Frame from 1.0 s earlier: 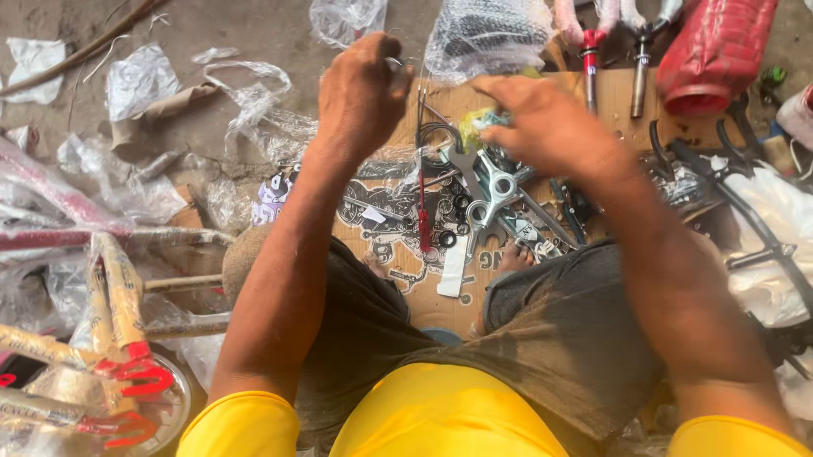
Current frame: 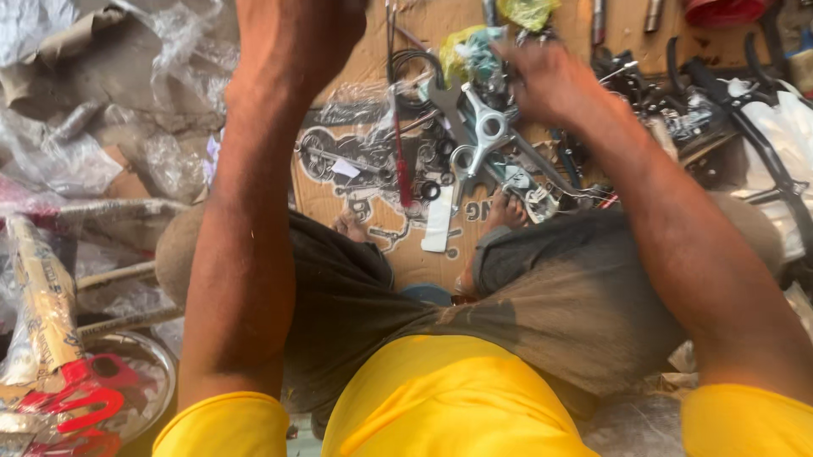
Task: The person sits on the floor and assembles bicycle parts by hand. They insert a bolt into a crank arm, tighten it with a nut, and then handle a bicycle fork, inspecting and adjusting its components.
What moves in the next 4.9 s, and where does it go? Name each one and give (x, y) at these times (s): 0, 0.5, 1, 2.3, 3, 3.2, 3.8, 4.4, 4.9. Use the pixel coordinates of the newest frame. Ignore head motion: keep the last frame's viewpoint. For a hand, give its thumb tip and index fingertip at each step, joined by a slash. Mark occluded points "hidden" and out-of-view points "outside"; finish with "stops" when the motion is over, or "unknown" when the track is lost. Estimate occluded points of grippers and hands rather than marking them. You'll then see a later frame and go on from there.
crumpled clear plastic wrap: hidden hidden hidden outside (336, 43) (341, 55) (323, 10) (318, 46) outside
right hand: (523, 92)/(499, 51) (409, 148)/(383, 105) (295, 213)/(267, 189) outside (339, 83)/(326, 10) (333, 84)/(339, 56) (320, 50)/(308, 25) (309, 60)/(310, 51) outside

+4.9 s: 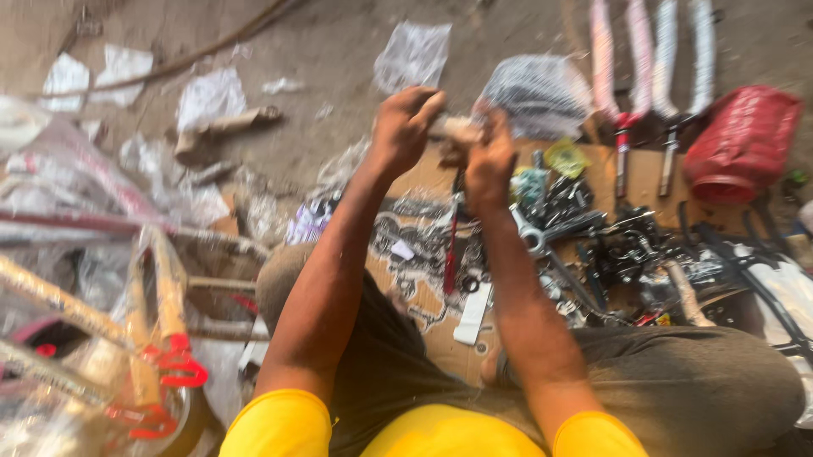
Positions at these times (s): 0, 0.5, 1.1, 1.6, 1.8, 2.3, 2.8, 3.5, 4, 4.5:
bubble-wrapped black bicycle saddle: (539, 96) (539, 96) (539, 96) (539, 96) (539, 96) (539, 96) (539, 96) (542, 85) (398, 98) (419, 107)
crumpled clear plastic wrap: (455, 128) (426, 110) (403, 100) (378, 90) (333, 88) hidden hidden hidden hidden hidden
left hand: (439, 97)/(444, 98) (350, 104)/(343, 72) (348, 61)/(328, 50) (389, 89)/(371, 84) (319, 86)/(319, 76) (159, 293)/(142, 289) (259, 243)/(238, 235) (495, 172)/(476, 153) (410, 134)/(428, 129) (444, 135)/(417, 105)
right hand: (468, 130)/(472, 115) (436, 112)/(440, 96) (344, 196)/(350, 161) (375, 104)/(381, 84) (371, 126)/(384, 69) (470, 143)/(467, 143) (573, 127)/(593, 103) (546, 99)/(554, 107) (425, 187)/(428, 163) (439, 239)/(459, 235)

